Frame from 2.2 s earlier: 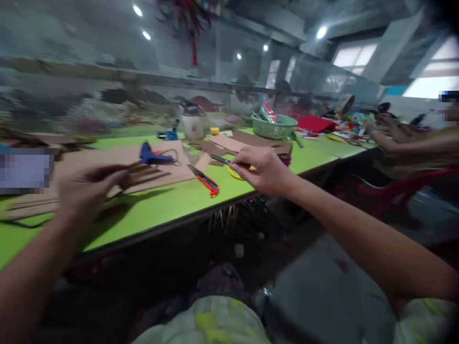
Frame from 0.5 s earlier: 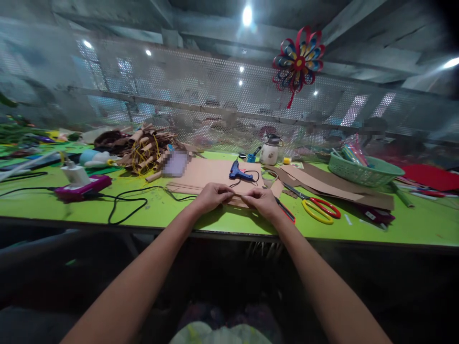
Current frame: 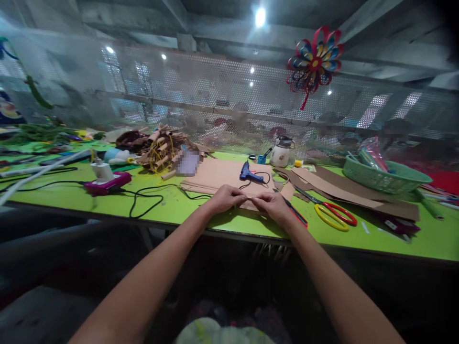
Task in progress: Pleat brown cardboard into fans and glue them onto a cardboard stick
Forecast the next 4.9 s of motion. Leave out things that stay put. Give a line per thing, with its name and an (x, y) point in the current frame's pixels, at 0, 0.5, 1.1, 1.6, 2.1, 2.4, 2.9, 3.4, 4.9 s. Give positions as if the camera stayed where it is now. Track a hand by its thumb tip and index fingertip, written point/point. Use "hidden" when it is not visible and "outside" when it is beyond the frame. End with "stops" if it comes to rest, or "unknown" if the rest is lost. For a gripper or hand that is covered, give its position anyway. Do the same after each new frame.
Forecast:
brown cardboard strip: (249, 198) (250, 196) (248, 195) (248, 196) (247, 196) (246, 196) (247, 199) (249, 198) (252, 186)
left hand: (247, 198)/(242, 207) (244, 198)/(249, 198) (246, 196)/(249, 195) (253, 203)/(254, 198) (247, 199)/(250, 197) (245, 198)/(248, 199) (242, 198)/(248, 199) (245, 199)/(252, 201) (245, 189)/(243, 192)
right hand: (252, 200)/(252, 207) (255, 197)/(253, 197) (255, 199)/(251, 191) (253, 202)/(252, 190) (252, 201)/(249, 195) (253, 199)/(249, 200) (256, 194)/(252, 191) (252, 200)/(251, 202) (268, 189)/(268, 186)

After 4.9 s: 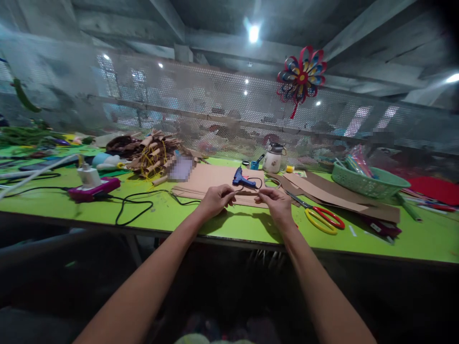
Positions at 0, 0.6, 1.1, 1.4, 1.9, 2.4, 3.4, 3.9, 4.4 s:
brown cardboard strip: (244, 191) (244, 187) (242, 197) (243, 196) (241, 197) (179, 153) (213, 213) (224, 213) (227, 213)
brown cardboard strip: hidden hidden (236, 208) (230, 209) (220, 212) (209, 214) (246, 214) (248, 210) (247, 206)
left hand: (237, 194)/(236, 198) (235, 192)/(238, 190) (242, 202)/(246, 196) (242, 200)/(244, 200) (243, 201)/(245, 199) (189, 158)/(195, 162) (222, 211)/(216, 207) (222, 213)/(222, 214) (226, 216)/(231, 216)
right hand: (259, 194)/(259, 191) (266, 185)/(252, 200) (254, 192)/(246, 202) (251, 195)/(243, 203) (249, 197)/(244, 202) (256, 176)/(248, 184) (252, 216)/(250, 220) (252, 213)/(249, 214) (246, 212)/(244, 210)

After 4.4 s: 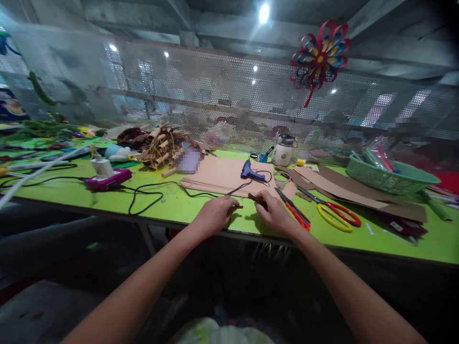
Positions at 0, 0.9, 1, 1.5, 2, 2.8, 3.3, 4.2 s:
brown cardboard strip: (235, 205) (220, 209) (220, 210) (220, 216) (223, 212) (222, 211) (236, 242) hidden
brown cardboard strip: (256, 199) (252, 225) (254, 226) (254, 225) (253, 226) (251, 223) (254, 221) (258, 232)
left hand: (235, 208)/(239, 208) (236, 223)/(237, 214) (236, 223)/(236, 216) (238, 227)/(236, 221) (239, 225)/(235, 214) (238, 223)/(234, 220) (243, 237)/(251, 230) (242, 246)/(254, 236)
right hand: (255, 206)/(253, 203) (244, 228)/(243, 238) (244, 230)/(243, 239) (244, 227)/(246, 238) (243, 228)/(247, 239) (242, 227)/(242, 237) (240, 224)/(240, 228) (242, 238)/(240, 237)

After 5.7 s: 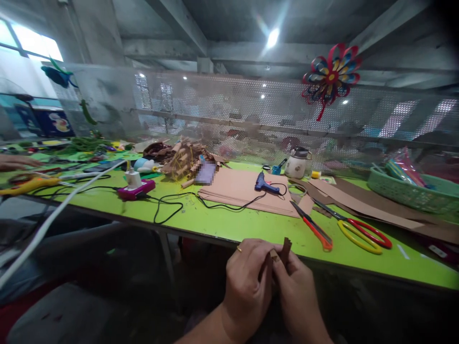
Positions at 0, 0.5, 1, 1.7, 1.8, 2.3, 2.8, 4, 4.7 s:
brown cardboard strip: hidden hidden (267, 231) (250, 198) (249, 198) (258, 194) (257, 196) (268, 196) (273, 195)
brown cardboard strip: (285, 250) (282, 248) (283, 236) (286, 213) (283, 214) (277, 203) (262, 202) hidden hidden
left hand: (269, 259)/(280, 252) (272, 261)/(280, 250) (271, 238)/(271, 237) (262, 212)/(258, 204) (261, 211)/(256, 204) (262, 207)/(261, 205) (259, 207)/(263, 201) (271, 198)/(270, 198) (265, 200)/(269, 200)
right hand: (268, 251)/(264, 249) (266, 249)/(263, 247) (265, 237)/(262, 236) (278, 215)/(276, 218) (278, 216)/(272, 214) (271, 208)/(273, 208) (256, 199)/(261, 202) (272, 205)/(269, 197) (281, 200)/(279, 190)

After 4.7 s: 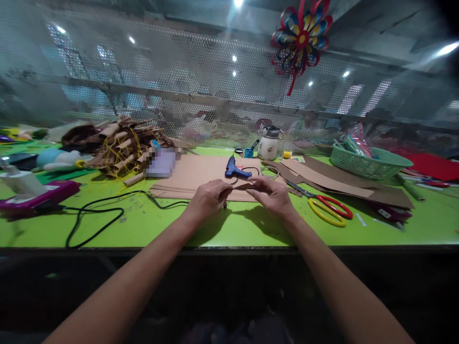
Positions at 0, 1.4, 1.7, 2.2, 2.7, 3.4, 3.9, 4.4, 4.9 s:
brown cardboard strip: (242, 185) (255, 181) (245, 182) (234, 187) (232, 188) (231, 196) (237, 180) (232, 179) (229, 181)
left hand: (232, 193)/(237, 192) (240, 193)/(240, 198) (240, 191)/(238, 196) (237, 193)/(236, 200) (236, 195)/(235, 201) (233, 196)/(232, 202) (236, 198)/(235, 201) (240, 209)/(245, 212) (241, 197)/(242, 193)
right hand: (250, 191)/(249, 179) (245, 189)/(244, 190) (240, 191)/(242, 188) (237, 193)/(236, 193) (237, 196)/(234, 193) (236, 199)/(229, 199) (245, 195)/(238, 184) (241, 201)/(237, 201) (240, 198)/(239, 200)

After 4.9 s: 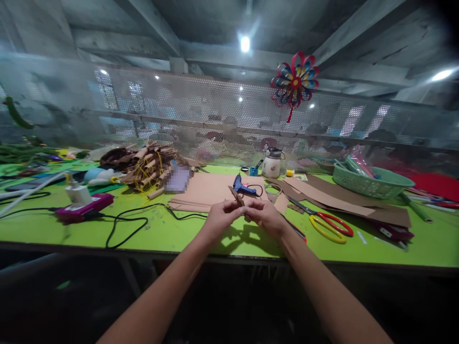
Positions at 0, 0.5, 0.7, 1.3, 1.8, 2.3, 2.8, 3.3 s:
brown cardboard strip: (236, 196) (232, 194) (233, 194) (230, 197) (236, 198) (248, 211) (241, 203) (244, 207)
left hand: (246, 209)/(247, 207) (241, 203)/(240, 208) (243, 207)/(242, 208) (243, 208)/(240, 212) (240, 209)/(241, 211) (244, 216)/(249, 215) (241, 212)/(244, 212) (242, 217)/(246, 219)
right hand: (245, 210)/(245, 212) (243, 213)/(241, 219) (242, 214)/(243, 220) (239, 215)/(241, 221) (238, 216)/(243, 220) (242, 220)/(249, 221) stops

